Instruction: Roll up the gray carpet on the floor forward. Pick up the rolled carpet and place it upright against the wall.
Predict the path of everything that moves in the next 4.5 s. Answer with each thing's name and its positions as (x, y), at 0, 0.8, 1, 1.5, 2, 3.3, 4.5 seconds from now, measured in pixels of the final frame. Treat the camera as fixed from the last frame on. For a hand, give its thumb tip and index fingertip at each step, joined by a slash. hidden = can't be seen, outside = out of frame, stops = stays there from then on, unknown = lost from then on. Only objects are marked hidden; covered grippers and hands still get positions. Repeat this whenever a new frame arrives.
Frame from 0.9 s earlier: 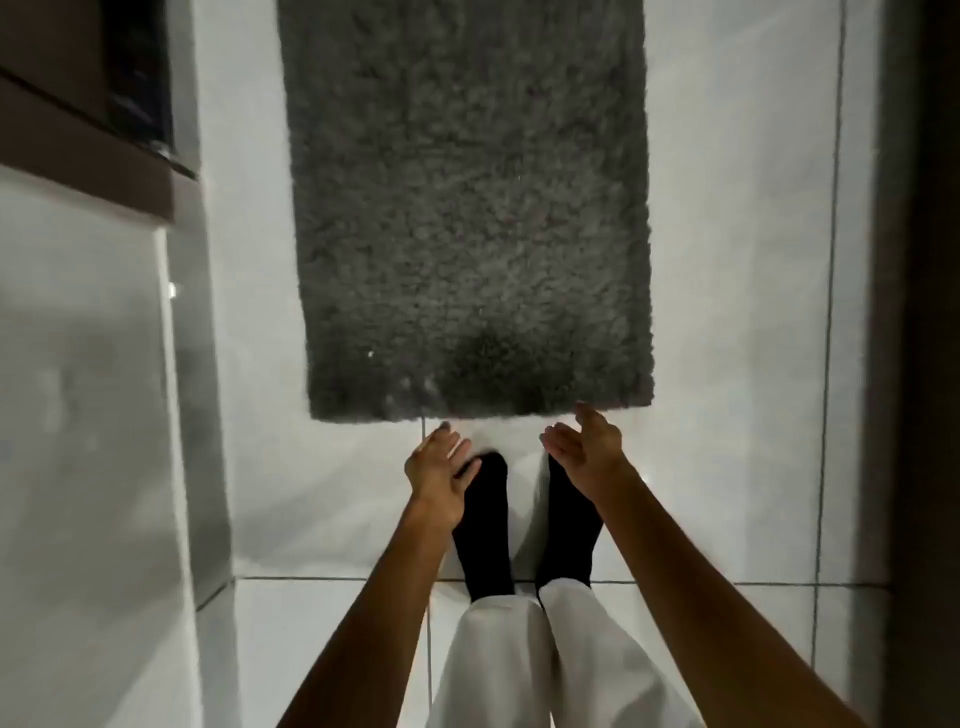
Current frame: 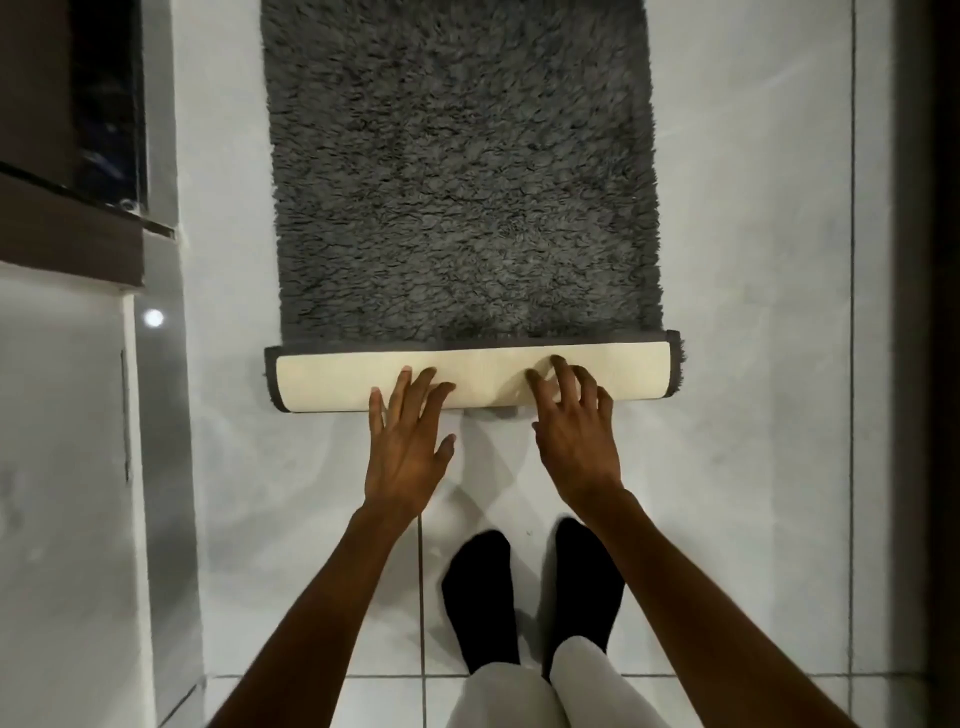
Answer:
gray shaggy carpet with cream backing: (468, 210) (456, 130) (455, 107) (447, 49) outside outside outside
left hand: (451, 436)/(447, 385) (448, 289)/(405, 268) (443, 291)/(424, 255) (449, 153)/(410, 119) (452, 56)/(421, 18) outside outside
right hand: (547, 433)/(541, 377) (504, 354)/(525, 296) (486, 305)/(520, 251) (474, 240)/(507, 183) (459, 109)/(495, 61) outside outside

